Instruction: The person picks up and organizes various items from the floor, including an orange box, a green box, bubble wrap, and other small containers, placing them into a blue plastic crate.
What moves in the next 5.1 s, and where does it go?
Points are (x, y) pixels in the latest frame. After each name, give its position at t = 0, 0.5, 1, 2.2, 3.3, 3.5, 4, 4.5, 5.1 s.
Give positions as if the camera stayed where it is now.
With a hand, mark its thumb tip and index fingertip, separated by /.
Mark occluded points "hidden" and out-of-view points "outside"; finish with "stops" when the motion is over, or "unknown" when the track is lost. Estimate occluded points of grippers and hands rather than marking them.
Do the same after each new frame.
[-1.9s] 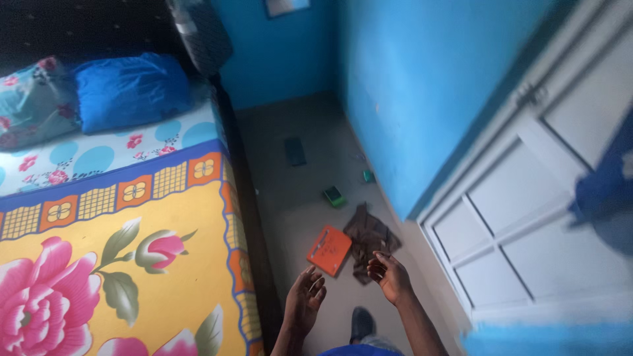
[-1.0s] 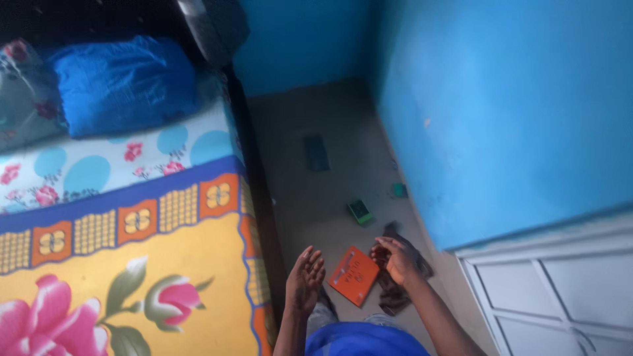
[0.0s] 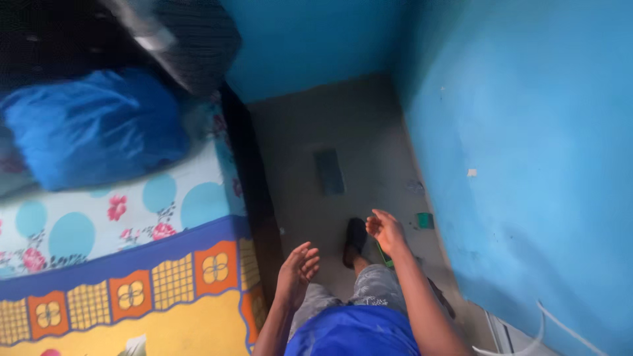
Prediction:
flat dark item in bubble wrap: (329, 172) (329, 172) (329, 172) (344, 184) (337, 151) (331, 141) (306, 125) (306, 115) (299, 205)
left hand: (302, 251)/(309, 243) (320, 190)/(322, 188) (320, 190)/(322, 188) (338, 188)/(342, 191) (345, 161)/(338, 157) (338, 151)/(331, 149) (316, 130)/(310, 130) (322, 120)/(309, 118) (312, 194)/(295, 203)
right hand: (377, 212)/(375, 212) (362, 182)/(362, 186) (353, 189)/(354, 189) (343, 194)/(347, 191) (365, 161)/(371, 164) (365, 148)/(365, 147) (337, 127)/(344, 128) (338, 105)/(348, 103) (322, 179)/(329, 171)

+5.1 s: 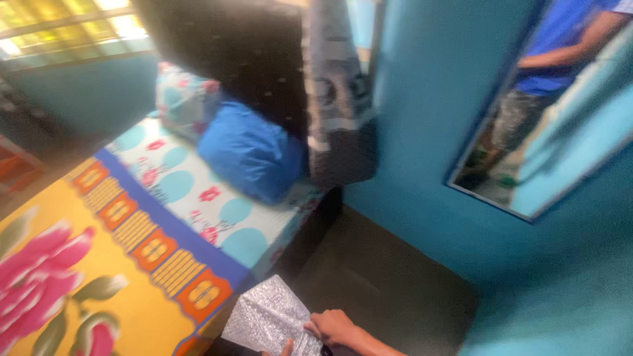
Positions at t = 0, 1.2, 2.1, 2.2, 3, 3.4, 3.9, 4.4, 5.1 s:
flat dark item in bubble wrap: (275, 321) outside outside outside outside outside outside hidden hidden
left hand: (292, 325)/(276, 316) outside outside outside outside outside unknown
right hand: (304, 326)/(317, 325) outside outside outside outside outside outside unknown

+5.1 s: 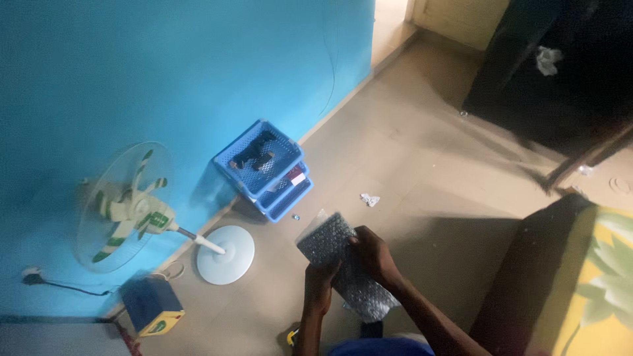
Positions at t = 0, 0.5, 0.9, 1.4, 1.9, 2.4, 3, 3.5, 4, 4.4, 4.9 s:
flat dark item in bubble wrap: (346, 267) (351, 218) (316, 175) (278, 149) (269, 133) (272, 126) (267, 138) (271, 154) (280, 145) stops
left hand: (337, 261)/(336, 252) (341, 224)/(342, 223) (315, 185)/(318, 186) (267, 148)/(267, 150) (259, 136)/(262, 141) (271, 147)/(277, 153) (259, 150)/(263, 155) (275, 179)/(271, 182) (278, 174)/(278, 181) (278, 179)/(281, 185) (278, 171)/(282, 178)
right hand: (353, 237)/(352, 239) (354, 196)/(349, 188) (322, 157)/(321, 163) (284, 140)/(284, 144) (272, 122)/(271, 129) (274, 111)/(271, 107) (290, 156)/(293, 160) (290, 170)/(291, 173) (294, 161)/(294, 163) (297, 161)/(296, 162) (297, 160)/(298, 159)

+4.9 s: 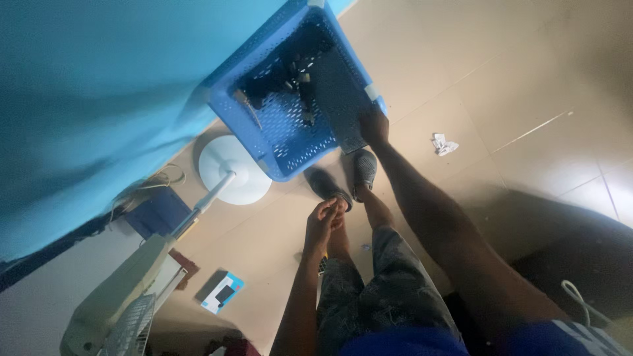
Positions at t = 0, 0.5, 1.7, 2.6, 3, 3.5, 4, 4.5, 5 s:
left hand: (335, 203)/(337, 198) (321, 195)/(324, 191) (415, 292)/(416, 280) outside outside outside outside outside outside
right hand: (362, 115)/(365, 111) (372, 148)/(377, 134) (398, 343)/(398, 328) outside outside outside outside outside outside

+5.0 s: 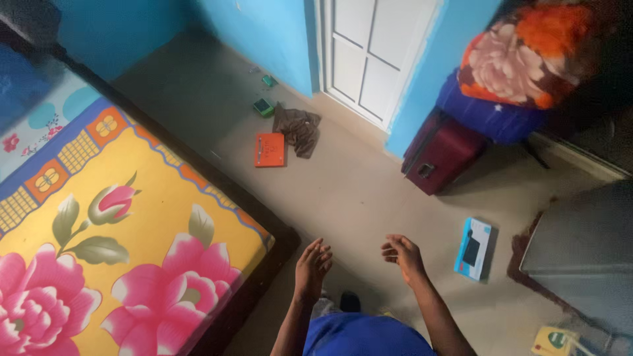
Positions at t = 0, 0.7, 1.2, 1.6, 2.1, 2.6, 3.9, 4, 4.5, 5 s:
green box with black front: (263, 107) (263, 107) (263, 107) (263, 107) (263, 107) (263, 107) (263, 107) (263, 107) (266, 109) (253, 66)
left hand: (316, 248)/(321, 241) (275, 146)/(281, 144) (231, 129)/(236, 128) (224, 104)/(226, 104) (247, 66)/(248, 71) (260, 103)/(260, 108) (269, 111)/(263, 117) (270, 113)/(261, 119) (265, 112)/(261, 120) (255, 65)/(250, 73)
right hand: (392, 239)/(387, 239) (344, 155)/(341, 159) (302, 115)/(300, 119) (283, 77)/(282, 81) (279, 66)/(280, 70) (280, 89)/(279, 91) (277, 105)/(278, 105) (277, 109)/(277, 107) (271, 104)/(274, 104) (260, 69)/(263, 75)

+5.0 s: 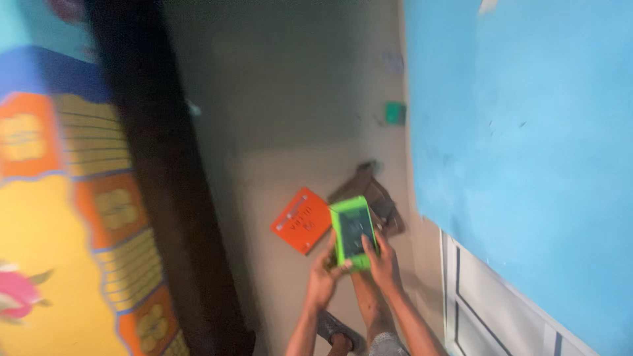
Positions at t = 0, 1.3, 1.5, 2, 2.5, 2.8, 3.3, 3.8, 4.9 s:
green box with black front: (354, 232) outside outside outside outside outside outside outside outside
left hand: (352, 263)/(338, 234) outside outside outside outside outside outside outside outside
right hand: (363, 239)/(362, 234) outside outside outside outside outside outside outside outside

